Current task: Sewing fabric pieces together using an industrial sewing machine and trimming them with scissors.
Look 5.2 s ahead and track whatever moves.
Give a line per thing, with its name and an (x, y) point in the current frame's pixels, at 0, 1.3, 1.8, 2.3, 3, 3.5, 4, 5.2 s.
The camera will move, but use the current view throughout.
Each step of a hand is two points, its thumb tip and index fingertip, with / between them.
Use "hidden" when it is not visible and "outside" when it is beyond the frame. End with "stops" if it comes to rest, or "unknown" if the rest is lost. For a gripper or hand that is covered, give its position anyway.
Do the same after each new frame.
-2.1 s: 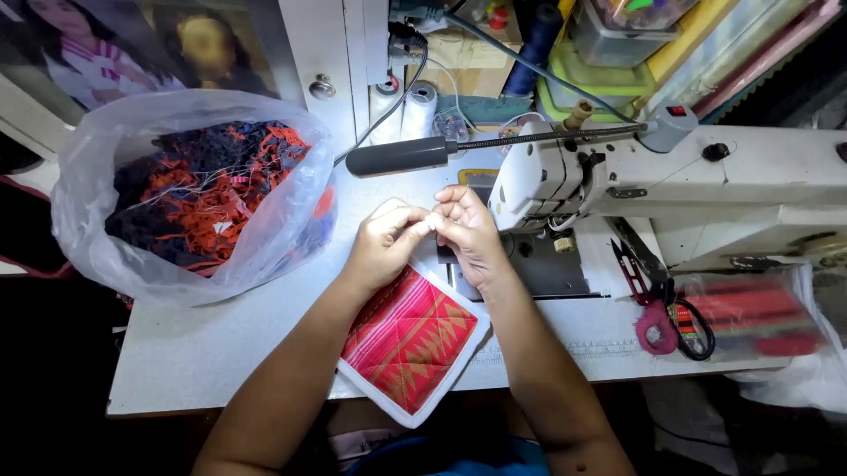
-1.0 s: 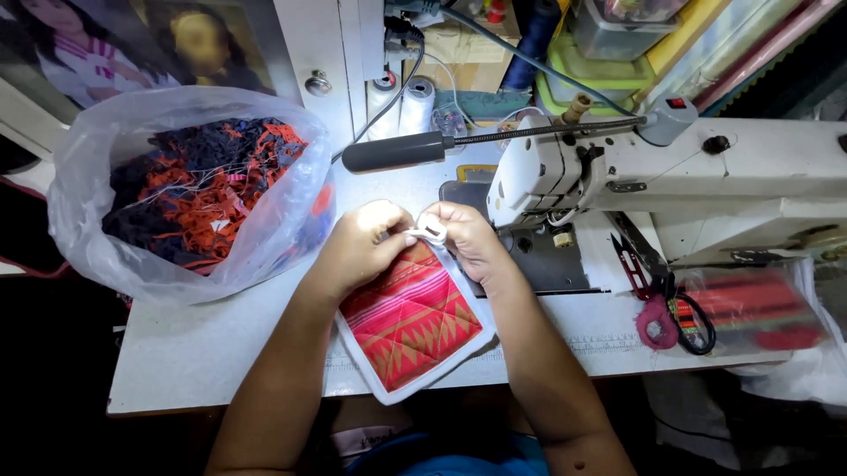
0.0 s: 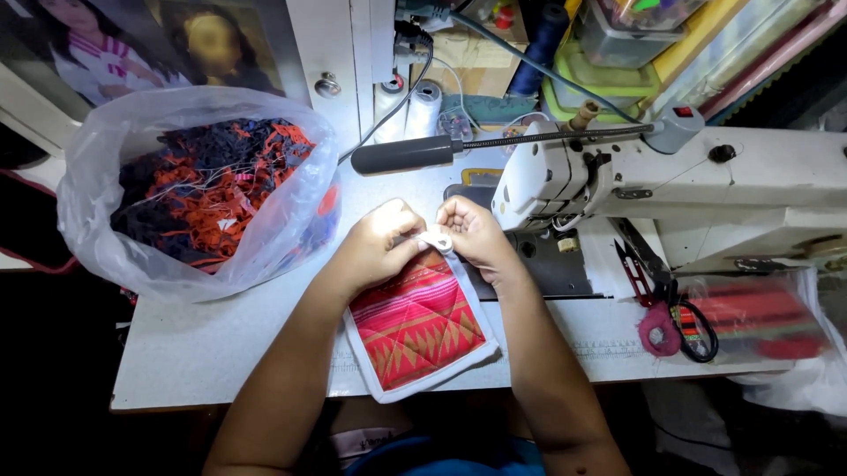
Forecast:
red quilted pot holder with white binding: (417, 317) (402, 319) (418, 329) (417, 323) (411, 314) (401, 323) (396, 326) (404, 318)
left hand: (426, 242)/(422, 235) (412, 243)/(418, 235) (402, 244)/(406, 245) (408, 232)/(416, 233) (408, 232)/(408, 229) (417, 241)/(416, 235) (413, 241)/(412, 246) (413, 235)/(413, 236)
right hand: (426, 226)/(433, 221) (430, 242)/(423, 223) (424, 250)/(417, 225) (422, 238)/(429, 203) (416, 239)/(420, 209) (428, 235)/(427, 231) (434, 233)/(427, 229) (429, 227)/(425, 207)

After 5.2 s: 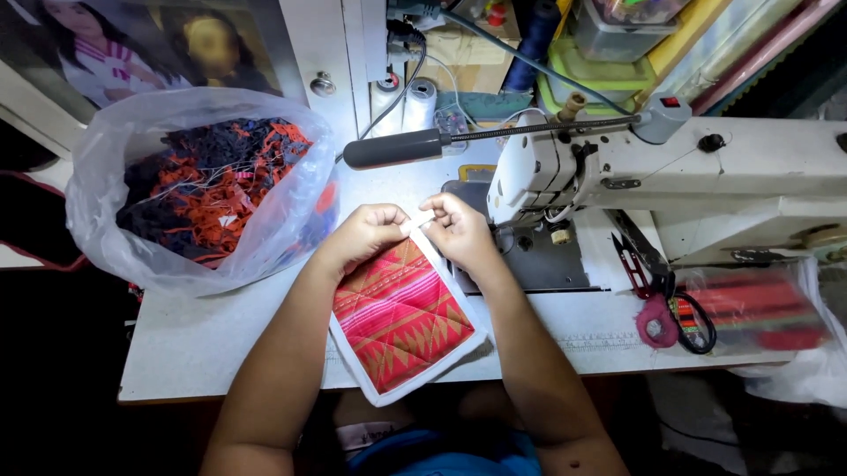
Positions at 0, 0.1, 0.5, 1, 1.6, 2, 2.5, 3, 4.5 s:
red quilted pot holder with white binding: (404, 315) (406, 318) (399, 315) (399, 317) (412, 323) (438, 315) (437, 316) (440, 316) (447, 315)
left hand: (412, 232)/(412, 233) (413, 235)/(414, 235) (412, 232)/(412, 232) (413, 233)/(405, 231) (421, 244)/(427, 239) (402, 253)/(400, 246) (478, 286)/(488, 263) (477, 286)/(483, 256) (481, 273)/(483, 251)
right hand: (428, 225)/(423, 205) (432, 220)/(427, 207) (432, 213)/(422, 201) (425, 232)/(418, 215) (469, 262)/(466, 257) (494, 264)/(490, 258) (491, 258)/(485, 255) (503, 258)/(493, 246) (503, 255)/(495, 244)

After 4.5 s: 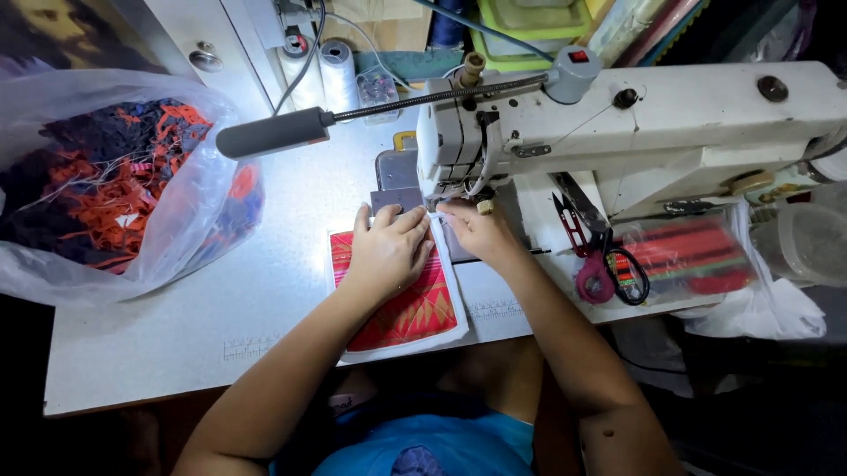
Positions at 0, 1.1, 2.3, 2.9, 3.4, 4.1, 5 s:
right hand: (452, 222)/(443, 210) (480, 242)/(470, 226) outside (777, 205)/(799, 180) (672, 234)/(694, 205) (669, 230)/(669, 222) (670, 227)/(666, 226)

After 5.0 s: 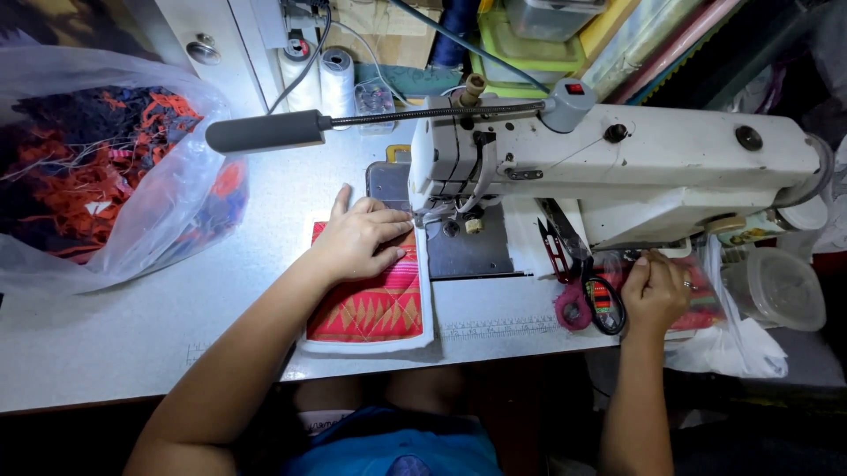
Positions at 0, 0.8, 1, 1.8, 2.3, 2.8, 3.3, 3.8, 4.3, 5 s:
red quilted pot holder with white binding: (368, 283) (369, 286) (370, 283) (368, 283) (359, 285) (363, 292) (343, 327) (341, 346) (358, 330) (353, 336)
red thread snips: (553, 251) (553, 251) (553, 251) (553, 251) (553, 251) (553, 251) (553, 251) (553, 251) (546, 237) (502, 258)
sewing machine handwheel: (817, 169) (817, 169) (817, 169) (817, 169) (799, 162) (802, 166) (813, 164) stops
left hand: (403, 251)/(408, 229) (403, 253)/(412, 227) (402, 249)/(411, 222) (402, 252)/(408, 230) (395, 256)/(405, 229) (397, 266)/(408, 234) (392, 279)/(387, 261) (385, 278)/(407, 264) (396, 261)/(407, 224) (394, 265)/(404, 197)
right hand: (647, 257)/(642, 255) (652, 260)/(661, 241) (654, 262)/(662, 242) (649, 256)/(664, 239) (820, 157)/(795, 168) (791, 188)/(806, 167) outside (475, 298)/(472, 288) (542, 252)/(550, 232) (505, 271)/(497, 259)

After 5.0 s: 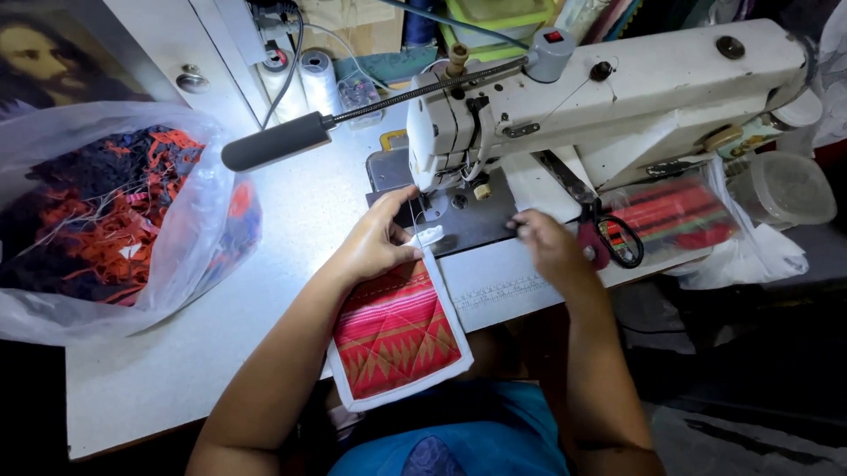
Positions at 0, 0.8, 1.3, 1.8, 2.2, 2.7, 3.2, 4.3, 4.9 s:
red quilted pot holder with white binding: (396, 328) (399, 338) (406, 339) (409, 335) (408, 337) (397, 352) (390, 342) (374, 300) (370, 287)
red thread snips: (519, 225) (453, 212) (454, 227) (450, 243) (453, 240) (504, 213) (522, 231) stops
left hand: (418, 254)/(413, 188) (423, 266)/(414, 246) (426, 262)/(430, 224) (430, 262)/(430, 223) (431, 263)/(433, 225) (421, 276)/(433, 252) (403, 271)/(415, 241) (377, 218)/(371, 200) (351, 207)/(358, 188)
right hand: (525, 236)/(514, 227) (427, 216)/(431, 215) (450, 244)/(452, 218) (448, 249)/(450, 244) (448, 243)/(445, 246) (486, 213)/(489, 201) (468, 231)/(470, 242) (177, 211)/(189, 207) (385, 208)/(384, 207)

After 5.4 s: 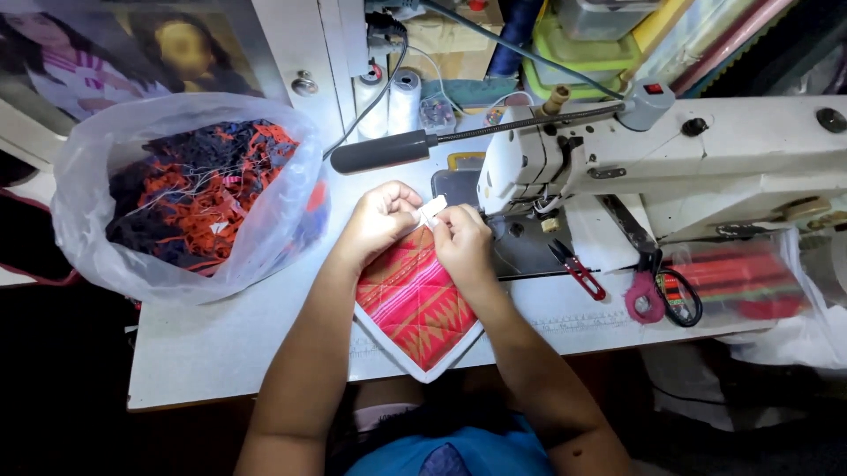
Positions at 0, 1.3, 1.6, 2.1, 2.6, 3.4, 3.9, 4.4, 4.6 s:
red thread snips: (577, 270) (577, 270) (577, 270) (577, 270) (577, 270) (565, 258) (443, 234) stops
left hand: (416, 218)/(421, 202) (422, 227)/(421, 206) (415, 222)/(415, 203) (418, 225)/(418, 206) (430, 234)/(431, 226) (430, 226)/(432, 222) (426, 225)/(430, 223) (424, 227)/(430, 230) (425, 229)/(429, 232)
right hand: (440, 219)/(439, 221) (440, 225)/(439, 226) (444, 225)/(441, 227) (442, 226)/(439, 231) (446, 223)/(441, 227) (578, 267)/(572, 253) (441, 243)/(456, 245) (450, 243)/(460, 246) (446, 235)/(456, 230)

